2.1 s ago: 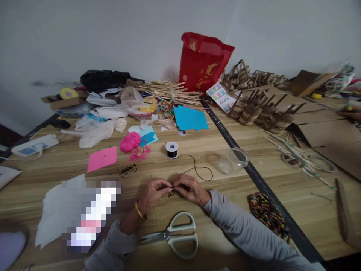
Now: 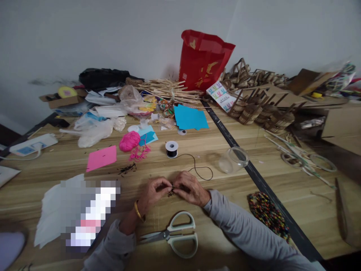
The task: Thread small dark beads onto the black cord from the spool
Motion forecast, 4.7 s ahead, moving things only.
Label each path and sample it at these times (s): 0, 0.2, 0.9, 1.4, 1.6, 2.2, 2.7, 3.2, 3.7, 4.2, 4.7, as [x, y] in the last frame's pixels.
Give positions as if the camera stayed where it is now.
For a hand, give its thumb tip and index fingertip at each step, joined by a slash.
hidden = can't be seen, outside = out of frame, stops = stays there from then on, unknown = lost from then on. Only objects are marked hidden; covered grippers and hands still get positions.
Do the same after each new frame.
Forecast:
right hand: [174, 192]/[175, 190] [175, 190]/[174, 190] [175, 189]/[174, 189] [174, 189]/[173, 191] [175, 187]/[174, 189] [175, 186]/[175, 188] [175, 185]/[176, 187] [175, 185]/[176, 188] [175, 185]/[176, 188] [179, 179]/[178, 181] [180, 179]/[179, 181]

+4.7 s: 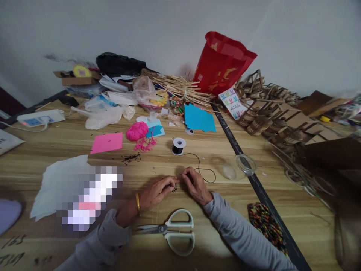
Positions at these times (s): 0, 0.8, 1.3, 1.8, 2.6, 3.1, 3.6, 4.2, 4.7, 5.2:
left hand: [174, 188]/[175, 191] [175, 191]/[178, 194] [175, 186]/[178, 189] [177, 178]/[177, 179] [176, 184]/[176, 183] stops
right hand: [185, 176]/[183, 178] [183, 177]/[182, 178] [184, 178]/[182, 180] [184, 180]/[183, 182] [181, 183]/[180, 186] stops

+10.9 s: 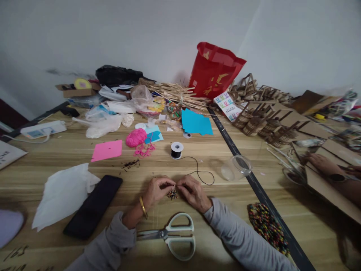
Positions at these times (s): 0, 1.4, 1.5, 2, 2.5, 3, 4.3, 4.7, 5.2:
left hand: [174, 187]/[176, 187] [174, 186]/[173, 187] [174, 186]/[173, 187] [174, 187]/[173, 188] [173, 186]/[173, 188] [172, 185]/[179, 184] [173, 188]/[180, 189] [170, 189]/[171, 191] [168, 192]/[169, 195]
right hand: [179, 187]/[177, 187] [177, 190]/[178, 188] [177, 189]/[178, 188] [177, 189]/[178, 188] [178, 187]/[177, 188] [181, 183]/[181, 185] [181, 182]/[180, 183] stops

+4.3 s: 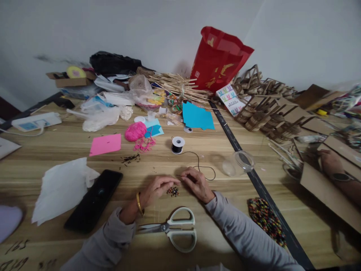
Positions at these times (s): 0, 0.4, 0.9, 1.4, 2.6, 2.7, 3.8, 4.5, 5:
small dark bead: hidden hidden hidden [170, 188] [174, 182] stops
left hand: [174, 184]/[181, 185] [171, 185]/[172, 186] [169, 187]/[170, 190] [169, 188]/[170, 190] [174, 185]/[174, 183] stops
right hand: [182, 178]/[182, 178] [183, 178]/[183, 181] [184, 176]/[184, 179] [186, 175]/[183, 174] [181, 184]/[180, 187] stops

